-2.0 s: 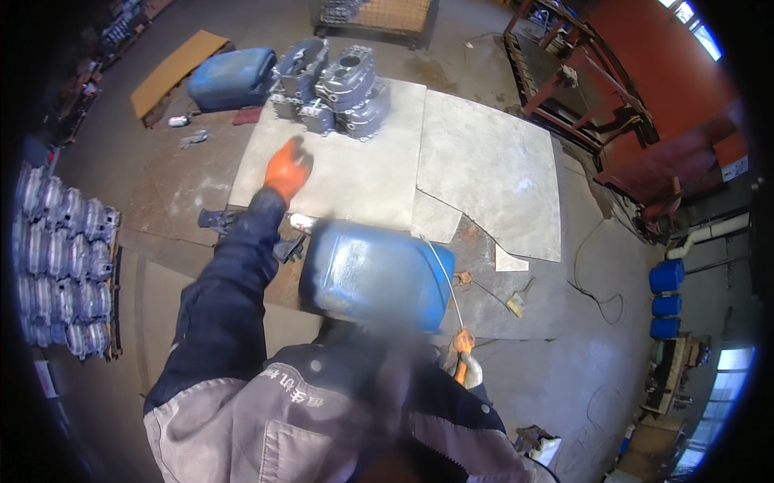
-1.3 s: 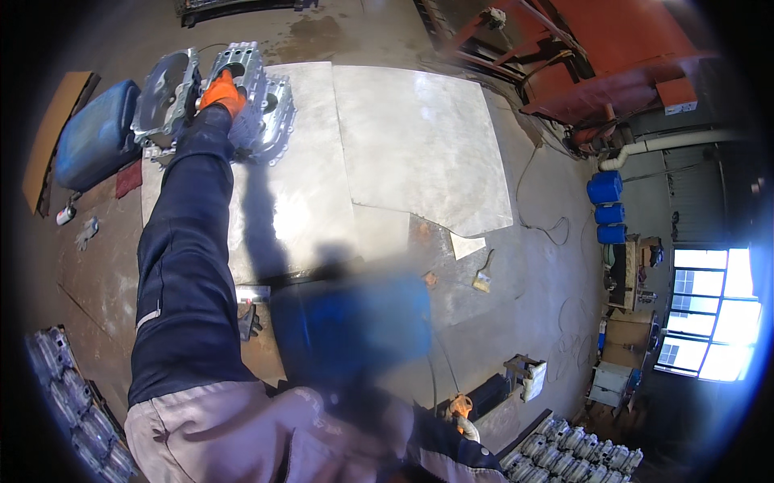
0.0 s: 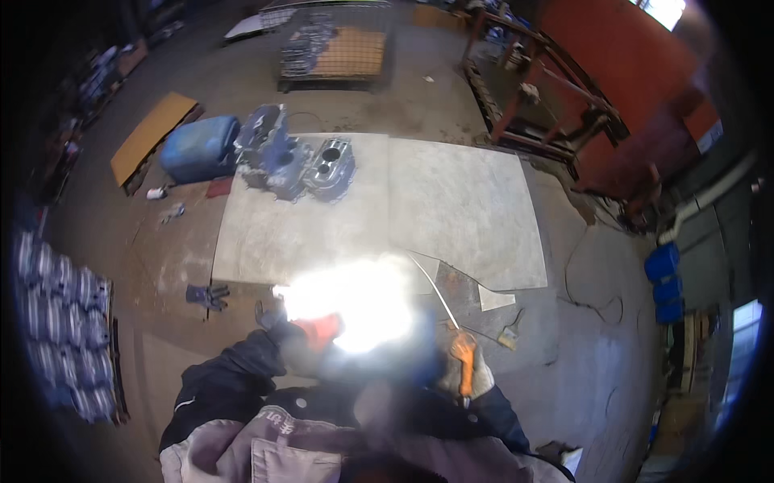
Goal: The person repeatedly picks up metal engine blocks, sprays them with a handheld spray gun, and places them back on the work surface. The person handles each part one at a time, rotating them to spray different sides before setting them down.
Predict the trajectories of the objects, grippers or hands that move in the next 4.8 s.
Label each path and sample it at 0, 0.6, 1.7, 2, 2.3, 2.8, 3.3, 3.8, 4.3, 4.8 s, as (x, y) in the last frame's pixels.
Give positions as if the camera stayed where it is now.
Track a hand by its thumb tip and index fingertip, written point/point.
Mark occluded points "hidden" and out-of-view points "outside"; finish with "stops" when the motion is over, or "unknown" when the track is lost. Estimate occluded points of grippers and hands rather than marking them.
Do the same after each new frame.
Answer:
silver metal engine block: (342, 302) (340, 334) (349, 348) (349, 350) (351, 352) (354, 351) (354, 355) (348, 346) (367, 363) (362, 359)
orange spray gun with long nozzle: (463, 354) hidden (504, 397) (501, 399) (491, 385) (473, 380) (479, 393) (467, 394) (466, 389) (445, 364)
left hand: (336, 334)/(338, 326) (353, 331)/(340, 316) (348, 342)/(332, 324) (344, 343)/(330, 325) (339, 343)/(326, 324) (338, 345)/(326, 330) (339, 344)/(325, 331) (346, 330)/(342, 315) (317, 376)/(323, 359) (337, 373)/(320, 355)
right hand: (481, 351)/(454, 342) (411, 333)/(409, 335) (513, 390)/(489, 393) (514, 387)/(491, 387) (502, 375)/(480, 376) (484, 364)/(463, 365) (490, 376)/(474, 385) (479, 384)/(460, 388) (479, 378)/(460, 378) (454, 354)/(437, 356)

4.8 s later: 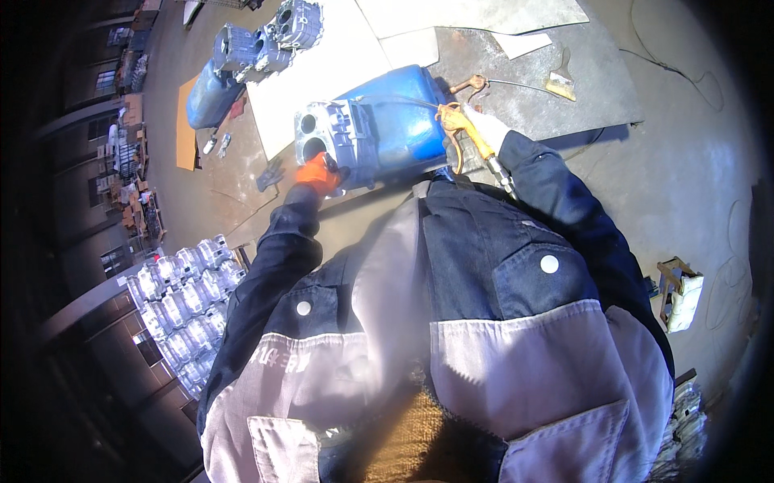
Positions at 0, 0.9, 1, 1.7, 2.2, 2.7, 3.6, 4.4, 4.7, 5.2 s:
orange spray gun with long nozzle: (460, 123) (465, 125) (463, 126) (465, 127) (464, 129) (467, 142) (479, 150) (477, 155) (471, 154) (469, 153)
left hand: (344, 171)/(327, 162) (343, 174)/(328, 168) (343, 175)/(327, 170) (342, 176)/(327, 167) (343, 176)/(328, 169) (343, 175)/(327, 170) (344, 174)/(330, 164) (345, 174)/(330, 163) (334, 178)/(324, 160) (319, 191)/(317, 170)
right hand: (461, 106)/(447, 117) (460, 112)/(440, 116) (460, 113)/(443, 116) (464, 112)/(449, 115) (466, 112)/(448, 118) (472, 124)/(453, 130) (482, 136)/(462, 143) (477, 141)/(462, 150) (473, 138)/(455, 145) (474, 133)/(454, 140)

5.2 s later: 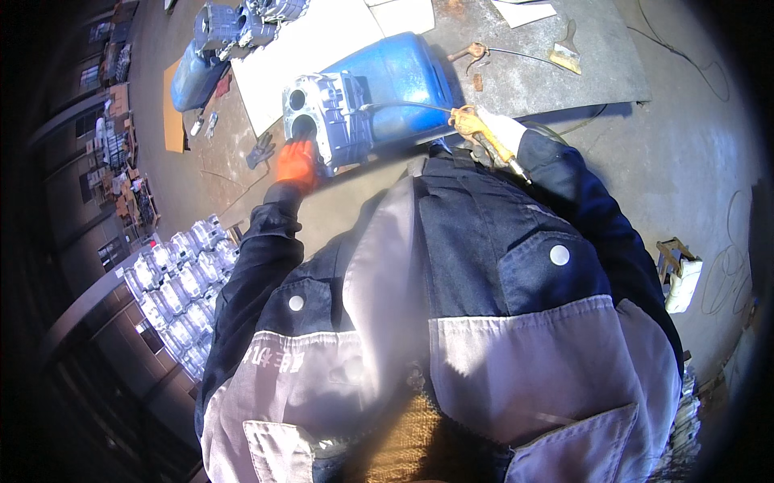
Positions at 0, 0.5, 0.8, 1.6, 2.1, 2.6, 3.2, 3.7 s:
silver metal engine block: (327, 117) (323, 122) (322, 119) (312, 116) (307, 111) (298, 123) (295, 132) (295, 134)
orange spray gun with long nozzle: (470, 126) (490, 98) (533, 147) (438, 78) (360, 44) (508, 76) (471, 90) (479, 90)
left hand: (311, 168)/(308, 146) (320, 149)/(308, 140) (332, 111)/(317, 112) (314, 129)/(312, 112) (357, 118)/(355, 108) (331, 126)/(330, 117) (325, 149)/(326, 137) (326, 148)/(329, 137)
right hand: (476, 104)/(454, 112) (498, 84)/(474, 91) (532, 122)/(510, 129) (457, 58)/(420, 63) (336, 39)/(353, 56) (504, 55)/(484, 73) (472, 70)/(458, 90) (476, 66)/(462, 81)

